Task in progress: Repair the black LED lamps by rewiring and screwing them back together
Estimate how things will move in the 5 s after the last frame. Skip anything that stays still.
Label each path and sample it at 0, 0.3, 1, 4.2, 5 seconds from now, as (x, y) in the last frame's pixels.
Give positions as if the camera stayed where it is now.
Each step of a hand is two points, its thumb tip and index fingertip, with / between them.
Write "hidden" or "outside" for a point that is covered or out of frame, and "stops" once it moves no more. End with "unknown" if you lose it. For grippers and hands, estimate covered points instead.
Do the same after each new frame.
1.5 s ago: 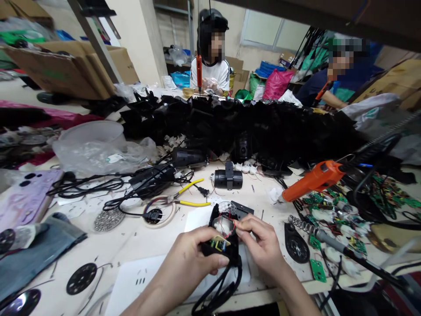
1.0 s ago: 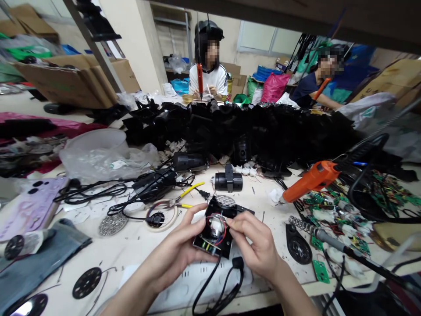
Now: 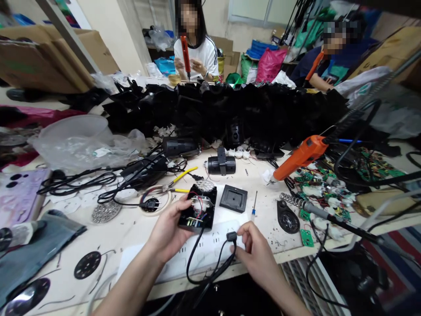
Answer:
black LED lamp body with power cord: (198, 210) (198, 212) (190, 228) (277, 315) (175, 205)
left hand: (193, 202)/(196, 196) (192, 203)/(200, 200) (187, 218)/(194, 213) (288, 304)/(270, 281) (162, 206)/(171, 194)
right hand: (239, 249)/(240, 238) (236, 248)/(241, 241) (237, 251)/(239, 243) outside/(267, 312) (253, 235)/(249, 238)

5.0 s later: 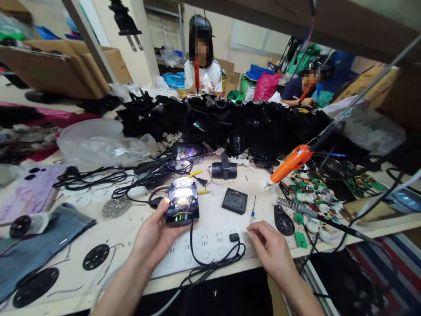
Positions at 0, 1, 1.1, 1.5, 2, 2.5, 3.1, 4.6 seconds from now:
black LED lamp body with power cord: (183, 202) (200, 195) (201, 195) (204, 195) (206, 196) (203, 198) (185, 209) (184, 209)
black lamp cover with bracket: (224, 169) (224, 169) (224, 169) (224, 169) (224, 169) (224, 169) (224, 170) (222, 179)
left hand: (172, 201)/(179, 192) (189, 193)/(187, 180) (190, 193)/(187, 180) (193, 193)/(189, 182) (196, 193)/(190, 181) (191, 194)/(187, 183) (175, 201)/(179, 192) (176, 199)/(185, 197)
right hand: (252, 231)/(248, 234) (230, 222)/(235, 229) (214, 228)/(221, 234) (221, 211)/(209, 209) (221, 210)/(213, 213) (218, 218)/(210, 209) (238, 167)/(223, 152) (224, 191)/(217, 168)

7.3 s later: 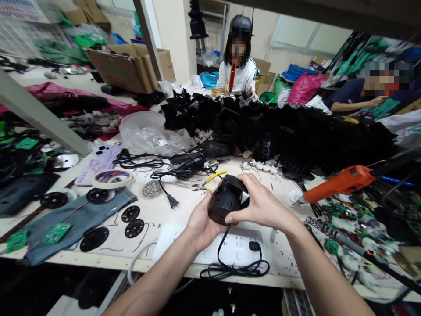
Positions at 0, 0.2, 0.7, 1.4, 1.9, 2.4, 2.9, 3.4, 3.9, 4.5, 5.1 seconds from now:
black LED lamp body with power cord: (224, 209) (225, 209) (229, 216) (233, 218) (234, 216) (233, 215) (227, 212) (228, 210) (229, 209) (219, 210) (203, 246)
black lamp cover with bracket: (228, 197) (229, 198) (234, 205) (238, 206) (238, 204) (237, 205) (233, 200) (233, 199) (233, 198) (218, 197) (205, 229)
left hand: (211, 191)/(229, 193) (211, 190)/(229, 193) (215, 192)/(227, 188) (214, 193)/(227, 187) (216, 192)/(228, 186) (219, 190)/(230, 187) (230, 197)/(232, 193) (228, 197)/(233, 196) (235, 198)/(232, 193) (213, 204)/(219, 192) (205, 231)/(208, 223)
right hand: (228, 219)/(231, 185) (229, 220)/(232, 186) (234, 229)/(237, 190) (243, 224)/(243, 189) (242, 224)/(244, 189) (235, 229)/(239, 187) (232, 220)/(233, 187) (231, 216)/(231, 183) (230, 223)/(231, 180) (231, 227)/(224, 239) (275, 249)/(273, 246)

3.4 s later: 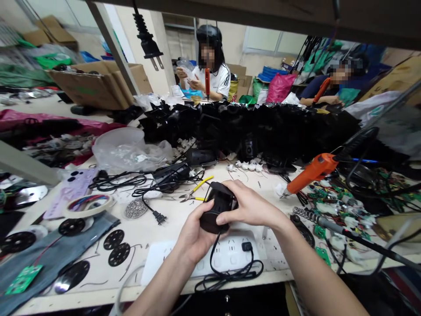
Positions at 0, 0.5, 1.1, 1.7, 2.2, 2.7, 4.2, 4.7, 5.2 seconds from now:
black LED lamp body with power cord: (214, 216) (215, 215) (205, 218) (193, 258) (246, 300) outside (220, 230) (210, 218) (209, 216)
black lamp cover with bracket: (218, 205) (218, 203) (203, 204) (194, 240) (245, 285) outside (222, 222) (211, 212) (210, 210)
left hand: (214, 203)/(219, 201) (220, 203)/(218, 199) (199, 213)/(205, 199) (193, 243)/(197, 233) unknown
right hand: (217, 222)/(215, 189) (215, 229)/(213, 186) (219, 233)/(213, 247) (267, 246)/(265, 242) (262, 271)/(264, 279) unknown

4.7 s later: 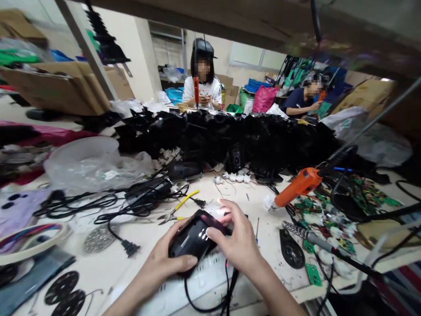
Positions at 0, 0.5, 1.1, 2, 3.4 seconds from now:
black LED lamp body with power cord: (193, 246) (192, 241) (200, 238) (205, 242) (204, 241)
black lamp cover with bracket: (194, 238) (194, 235) (200, 230) (205, 235) (204, 233)
left hand: (193, 253)/(192, 220) (190, 242)/(187, 220) (198, 237)/(200, 222) (200, 250)/(206, 224) (202, 245)/(201, 222)
right hand: (210, 231)/(217, 204) (240, 240)/(231, 241) (240, 202)/(234, 201) (236, 204)/(231, 205) (226, 241)/(224, 239)

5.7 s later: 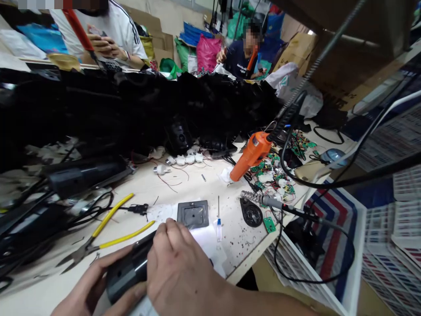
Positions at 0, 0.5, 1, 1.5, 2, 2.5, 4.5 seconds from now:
black LED lamp body with power cord: (137, 274) (143, 271) (148, 268) (147, 270) (129, 282) (150, 272) (148, 266)
black lamp cover with bracket: (134, 266) (141, 263) (147, 260) (145, 262) (126, 275) (147, 262) (144, 257)
right hand: (150, 262)/(151, 234) (164, 234)/(162, 238) (192, 166)/(196, 164) (193, 163)/(196, 162) (121, 273)/(114, 291) (228, 197)/(246, 187) unknown

